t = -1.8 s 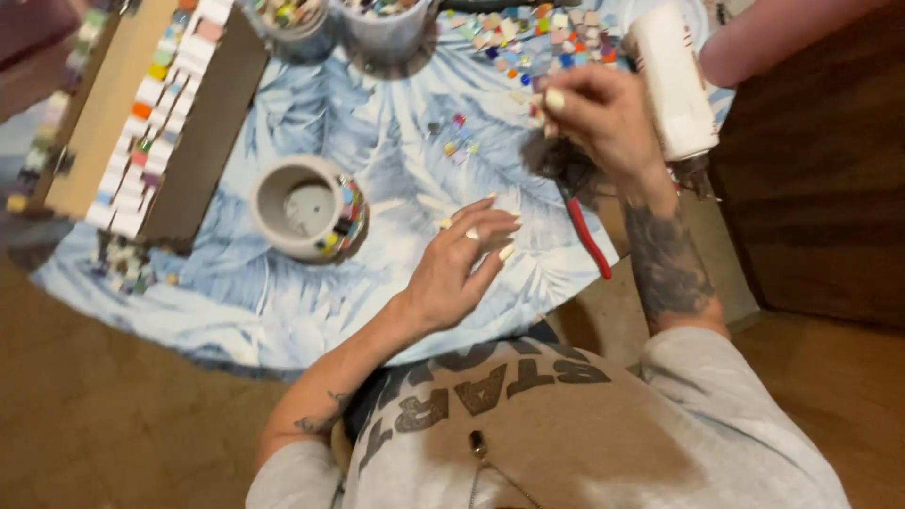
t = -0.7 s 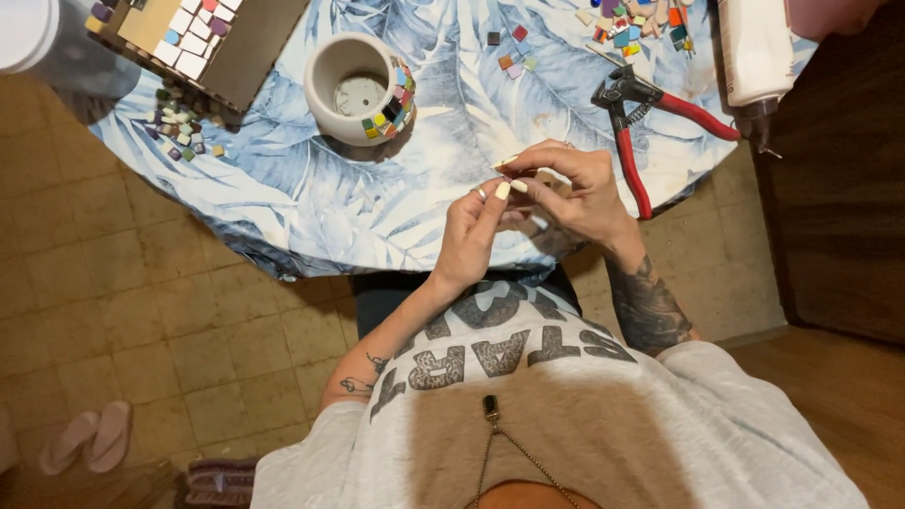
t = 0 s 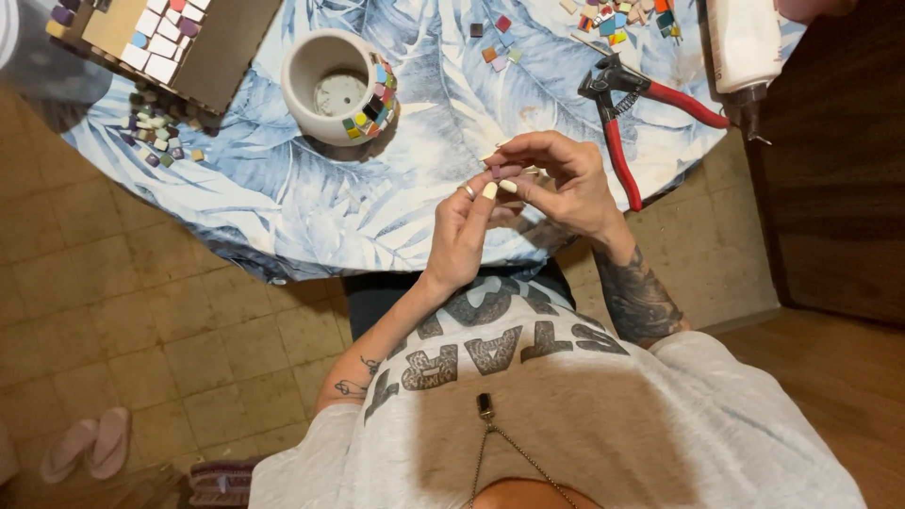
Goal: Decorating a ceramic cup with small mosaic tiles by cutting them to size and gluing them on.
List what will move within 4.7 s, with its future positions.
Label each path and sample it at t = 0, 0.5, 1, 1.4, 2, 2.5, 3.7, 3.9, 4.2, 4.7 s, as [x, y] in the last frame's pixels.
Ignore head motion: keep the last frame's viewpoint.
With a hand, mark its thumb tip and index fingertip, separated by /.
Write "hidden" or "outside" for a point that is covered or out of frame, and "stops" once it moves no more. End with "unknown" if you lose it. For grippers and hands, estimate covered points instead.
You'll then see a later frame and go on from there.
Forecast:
small mauve mosaic tile: [499, 174] [499, 173] [505, 173] hidden hidden hidden [536, 123] stops
red-handled tile nippers: [631, 105] [631, 105] [631, 105] [632, 98] [692, 91] [587, 121] [583, 152] [586, 151] stops
left hand: [489, 184]/[515, 164] [487, 183]/[516, 161] [492, 174]/[519, 174] [499, 164]/[512, 185] [523, 126]/[517, 161] [523, 98]/[519, 130] [529, 114]/[514, 137] [528, 110]/[516, 138] [547, 108]/[533, 126] [538, 108]/[527, 130]
right hand: [498, 186]/[501, 147] [498, 187]/[503, 147] [503, 177]/[530, 137] [580, 140]/[619, 126] [703, 137]/[709, 149] [593, 166]/[594, 123] [604, 182]/[589, 151] [612, 184]/[598, 154] stops

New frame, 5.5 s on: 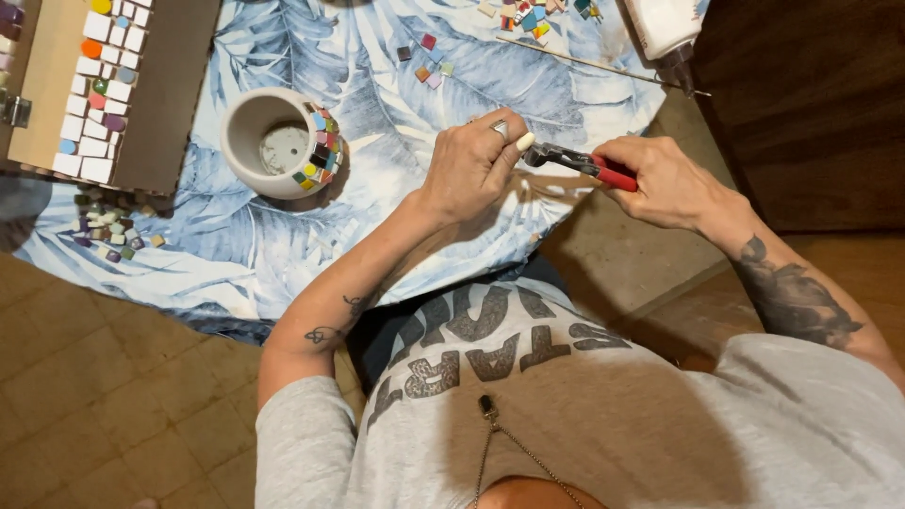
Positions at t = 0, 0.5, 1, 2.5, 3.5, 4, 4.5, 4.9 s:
small mauve mosaic tile: hidden hidden hidden hidden hidden [512, 153] [498, 151] [456, 179]
red-handled tile nippers: [578, 163] [580, 166] [575, 168] [572, 178] [598, 115] stops
left hand: [524, 138]/[517, 154] [522, 139]/[518, 159] [515, 136]/[514, 159] [514, 147]/[511, 172] [520, 151]/[519, 179] [509, 135]/[516, 163] [495, 141]/[513, 165] [296, 239]/[279, 195]
right hand: [610, 187]/[595, 170] [602, 192]/[590, 170] [594, 196]/[582, 168] [589, 212]/[577, 177] [590, 151]/[627, 110] [529, 161]/[531, 134] [509, 150]/[507, 141] [460, 179]/[460, 175]

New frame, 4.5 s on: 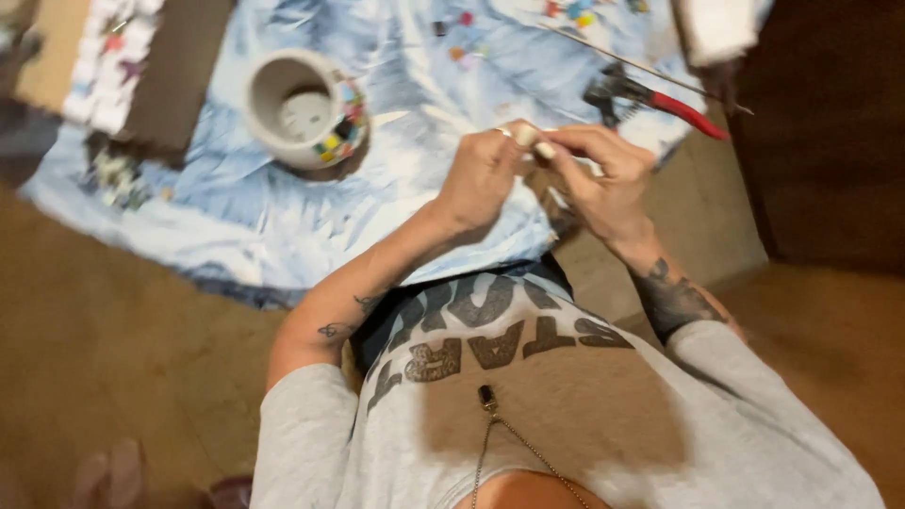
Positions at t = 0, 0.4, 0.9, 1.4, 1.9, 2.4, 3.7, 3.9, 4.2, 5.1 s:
small mauve mosaic tile: [534, 146] [485, 169] [478, 162] [400, 8] [341, 74] [330, 82] [333, 65] [341, 87] [338, 84] [337, 79]
ceramic cup with mosaic tiles: [303, 109] [303, 109] [305, 102] [352, 62] [353, 72] [365, 84] stops
left hand: [536, 136]/[547, 163] [316, 213]/[302, 164] [241, 115]/[261, 126] [179, 13]/[279, 67] [188, 22]/[284, 72] [204, 23]/[295, 83] stops
right hand: [544, 146]/[544, 136] [489, 170]/[490, 166] [481, 166]/[477, 151] [407, 3]/outside [353, 74]/[349, 61] [338, 85]/[333, 67] [337, 81]/[349, 53] [343, 85]/[357, 72] stops

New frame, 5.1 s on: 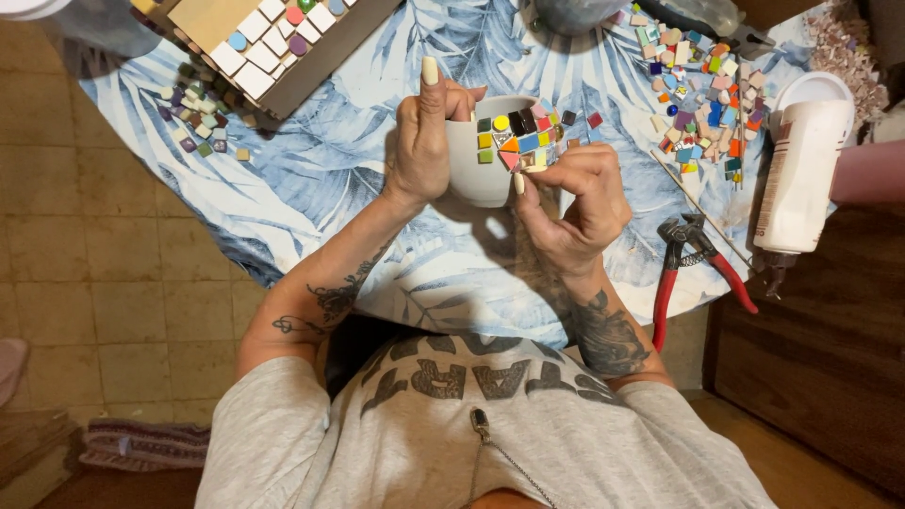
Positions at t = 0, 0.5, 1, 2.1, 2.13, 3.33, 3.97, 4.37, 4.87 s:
small mauve mosaic tile: [519, 168] [519, 177] [515, 188] hidden hidden hidden hidden hidden hidden
red-handled tile nippers: [692, 259] [692, 259] [692, 259] [692, 259] [692, 259] [719, 258] [742, 221] [759, 194] [784, 153]
ceramic cup with mosaic tiles: [499, 151] [497, 150] [496, 150] [490, 148] [488, 147] [498, 141] [500, 143] [489, 138] [477, 135]
left hand: [428, 74]/[464, 143] [422, 71]/[460, 142] [417, 71]/[457, 145] [413, 68]/[453, 135] [410, 67]/[450, 133] [422, 77]/[448, 118] [420, 79]/[446, 120] [411, 77]/[439, 116] [400, 70]/[432, 113]
right hand: [520, 173]/[538, 171] [523, 182]/[531, 176] [530, 193]/[521, 179] [497, 259]/[497, 240] [485, 270]/[486, 257] [672, 275]/[710, 294] unknown

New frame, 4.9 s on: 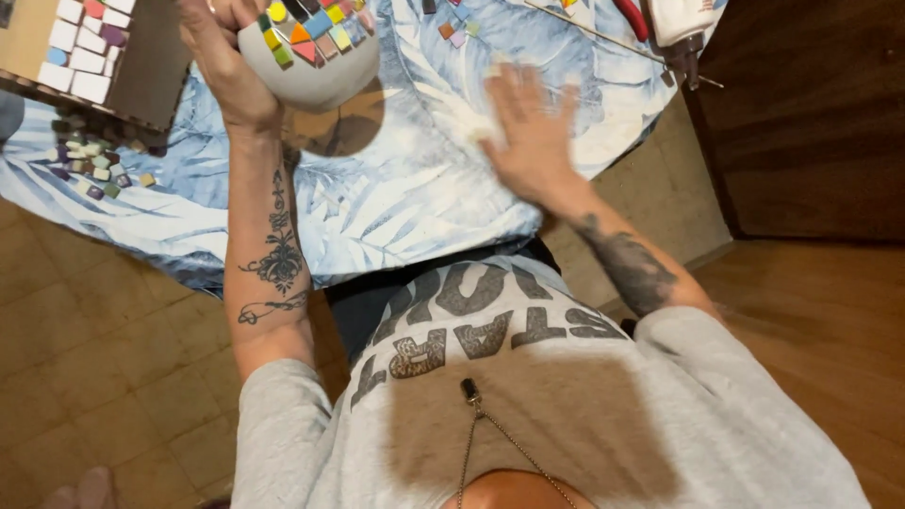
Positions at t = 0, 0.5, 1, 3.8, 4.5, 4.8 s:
ceramic cup with mosaic tiles: [311, 49] [326, 57] [298, 57] [264, 67] [254, 81] [254, 81]
worn sandpaper sheet: hidden hidden hidden hidden [589, 140] [495, 114]
left hand: [189, 8]/[262, 49] [194, 6]/[275, 53] [206, 27]/[257, 66] [303, 135]/[263, 95] [469, 11]/[447, 7] [422, 76]/[414, 10]
right hand: [475, 144]/[489, 82] [615, 164]/[616, 161] [378, 129]/[397, 107] unknown

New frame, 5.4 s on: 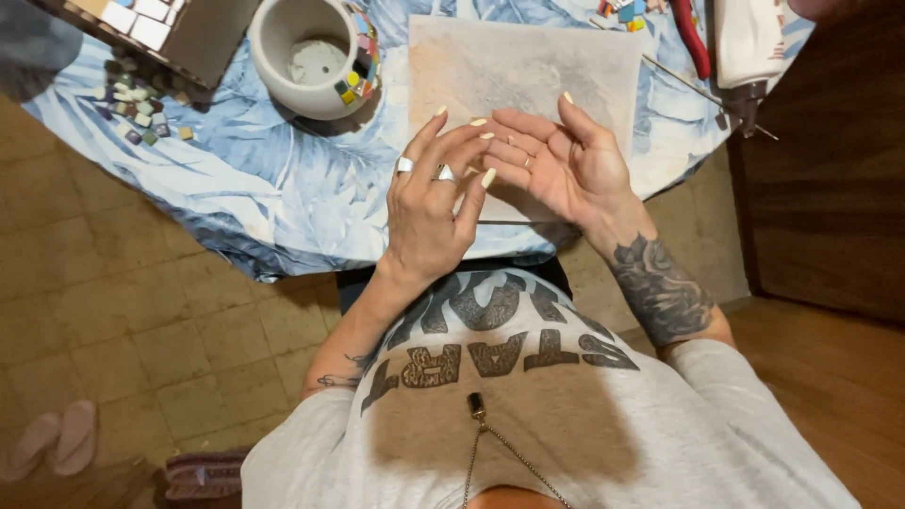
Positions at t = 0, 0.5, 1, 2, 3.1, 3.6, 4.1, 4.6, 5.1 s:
small mauve mosaic tile: hidden [476, 142] [509, 134] [510, 141] [509, 148] [508, 152] [508, 155] [510, 161] hidden
left hand: [488, 171]/[489, 140] [485, 144]/[468, 133] [495, 141]/[504, 128] [503, 148]/[500, 146] [497, 166]/[504, 150] [498, 170]/[502, 158] [499, 172]/[503, 159] [502, 197]/[496, 171] [519, 276]/[518, 203]
right hand: [563, 99]/[497, 118] [590, 100]/[496, 99] [605, 112]/[519, 85] [589, 121]/[527, 86] [518, 148]/[502, 171] [514, 151]/[501, 177] [515, 154]/[503, 180] [515, 155]/[512, 174] [505, 137]/[521, 139]

